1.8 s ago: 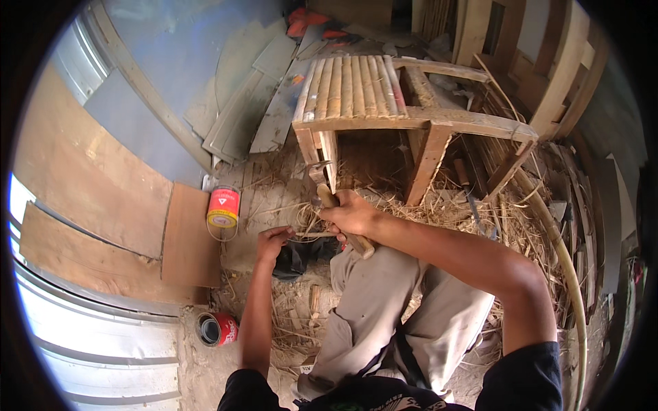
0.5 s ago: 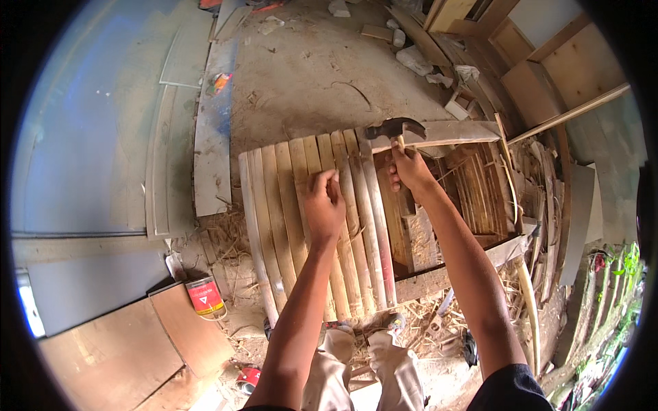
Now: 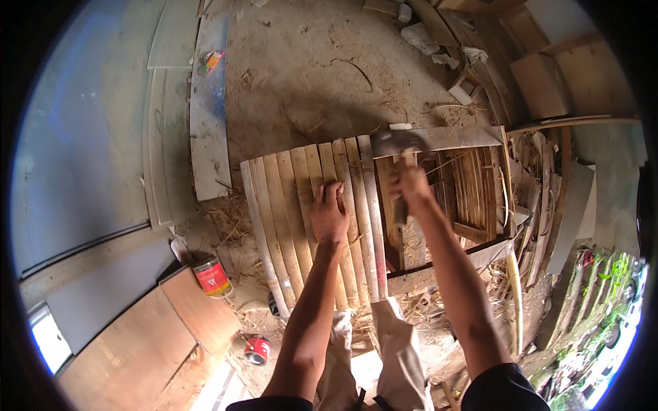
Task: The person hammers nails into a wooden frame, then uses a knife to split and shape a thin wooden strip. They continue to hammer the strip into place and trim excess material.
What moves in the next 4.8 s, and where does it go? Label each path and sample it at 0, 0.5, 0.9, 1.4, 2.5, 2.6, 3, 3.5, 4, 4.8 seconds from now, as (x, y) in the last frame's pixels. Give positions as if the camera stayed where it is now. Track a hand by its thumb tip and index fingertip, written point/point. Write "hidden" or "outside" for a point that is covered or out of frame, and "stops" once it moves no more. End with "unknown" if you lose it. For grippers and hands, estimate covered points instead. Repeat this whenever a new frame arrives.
claw hammer with wooden handle: (402, 170) (403, 165) (405, 171) (404, 168) (405, 165) (404, 165) (404, 165) (404, 165) (396, 162) (392, 161)
left hand: (339, 191)/(338, 183) (339, 181)/(334, 181) (345, 146)/(338, 143) (348, 138)/(344, 135) (356, 147)/(352, 144) (355, 147)/(350, 144) (356, 148)/(352, 145) (357, 151)/(355, 148) stops
right hand: (404, 150)/(398, 167) (393, 149)/(394, 171) (393, 146)/(395, 167) (394, 148)/(396, 170) (398, 152)/(398, 173) (399, 153)/(397, 173) (398, 156)/(397, 176) (397, 168)/(401, 171) (392, 167)/(396, 159) (387, 168)/(393, 155)

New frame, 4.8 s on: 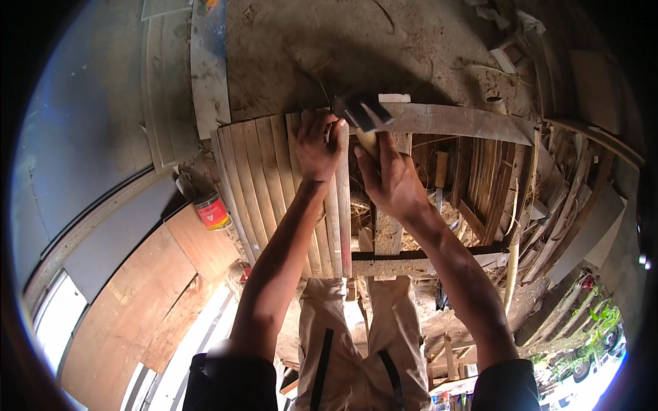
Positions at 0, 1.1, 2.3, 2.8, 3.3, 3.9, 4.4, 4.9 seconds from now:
claw hammer with wooden handle: (370, 144) (381, 139) (376, 144) (401, 171) (397, 212) (371, 166) (364, 182) (357, 217)
left hand: (336, 123)/(335, 119) (349, 140)/(315, 117) (347, 142)/(319, 119) (347, 143)/(319, 118) (348, 143)/(321, 121) (348, 147)/(314, 121) (333, 145)/(312, 119) (332, 148)/(313, 122)
right hand: (360, 154)/(374, 135) (373, 154)/(385, 150) (367, 166)/(377, 146) (381, 188)/(385, 166) (376, 202)/(379, 189) (368, 181)/(381, 161) (359, 198)/(373, 173) (352, 212)/(363, 176)

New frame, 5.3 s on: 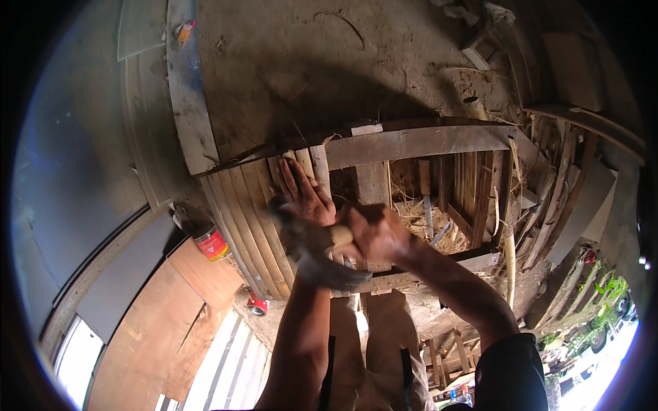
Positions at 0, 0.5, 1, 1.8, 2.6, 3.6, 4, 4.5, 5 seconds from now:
claw hammer with wooden handle: (337, 238) (351, 172) (374, 179) (411, 310) (366, 324) (385, 369) (361, 324) (367, 311) (346, 315)
left hand: (313, 180)/(292, 158) (318, 181)/(293, 159) (319, 179)/(297, 157) (344, 175)/(303, 152) (335, 238)/(342, 221) (334, 240)/(343, 225) stops
right hand: (339, 236)/(342, 204) (349, 198)/(355, 179) (358, 196)/(365, 197) (405, 316)/(402, 309) (350, 324)/(354, 320) (360, 349)/(362, 347) (349, 329)/(355, 325) (354, 316)/(360, 312) (338, 321)/(344, 315)

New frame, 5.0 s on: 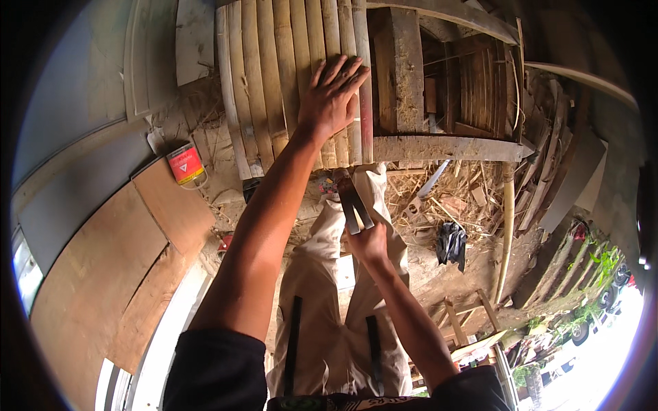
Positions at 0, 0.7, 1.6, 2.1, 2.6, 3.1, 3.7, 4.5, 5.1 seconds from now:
claw hammer with wooden handle: (357, 216) (383, 225) (392, 243) (406, 214) (430, 44) (410, 32) (396, 22) (443, 31) (438, 135)
left hand: (351, 90)/(367, 69) (356, 87)/(366, 67) (353, 89)/(366, 68) (359, 87)/(356, 60) (348, 24)/(319, 4) (346, 38)/(318, 15) (341, 37)/(317, 16) (358, 36)/(319, 10) (359, 30)/outside
right hand: (346, 224)/(352, 219) (365, 230)/(374, 219) (361, 227)/(371, 219) (396, 224)/(391, 232) (445, 44)/(427, 59) (417, 31)/(398, 46) (416, 16)/(404, 39) (446, 32)/(427, 49) (444, 136)/(421, 156)

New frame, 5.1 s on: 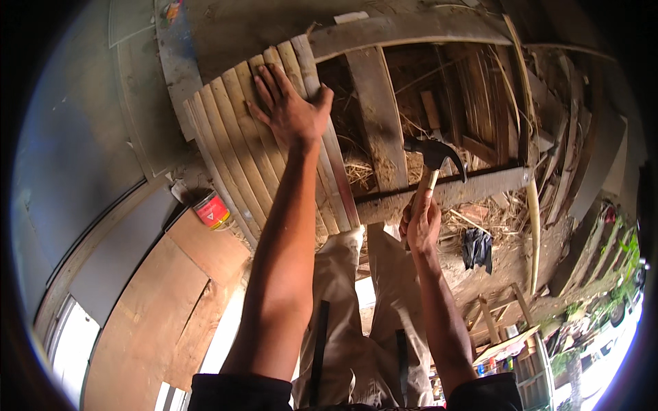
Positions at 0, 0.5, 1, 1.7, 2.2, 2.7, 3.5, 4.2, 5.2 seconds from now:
claw hammer with wooden handle: (427, 185) (431, 255) (421, 268) (451, 278) (448, 273) (440, 272) (354, 188) stops
left hand: (325, 85)/(271, 64) (374, 234)/(366, 203) (382, 261)/(375, 238) (414, 200)/(402, 175) (459, 211)/(461, 183) (454, 217)/(461, 193) (305, 226)/(296, 219) (324, 258)/(320, 247) (440, 272)/(443, 265)
right hand: (431, 188)/(412, 208) (431, 261)/(416, 269) (424, 272)/(411, 282) (454, 282)/(439, 292) (449, 280)/(437, 288) (442, 274)/(431, 283) (366, 194)/(361, 188) (372, 200)/(376, 193) (437, 220)/(435, 221)

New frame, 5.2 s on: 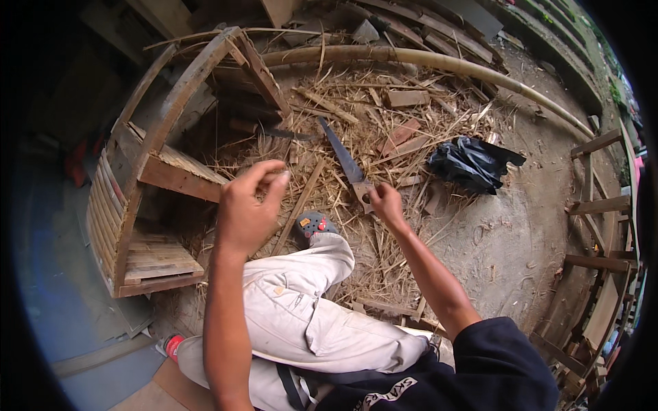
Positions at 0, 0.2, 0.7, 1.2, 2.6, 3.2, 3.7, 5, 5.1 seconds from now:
thin bamboo strip: (299, 206) (299, 206) (286, 219) (254, 204) (92, 202) (101, 206) (80, 220) (79, 277) (82, 280)
left hand: (280, 175)/(279, 163) (230, 181)/(233, 179) (191, 210)/(198, 213) (130, 231)/(144, 220) (150, 220)/(135, 205) (158, 216)/(137, 201) (158, 231)/(131, 213) (135, 249)/(158, 231) (128, 247)/(145, 226)
right hand: (368, 189)/(371, 193) (324, 202)/(322, 194) (319, 189)/(312, 185) (368, 159)/(375, 151) (140, 192)/(145, 180) (137, 194)/(138, 175) (153, 208)/(150, 189) (109, 217)/(115, 203) (116, 223)/(122, 208)

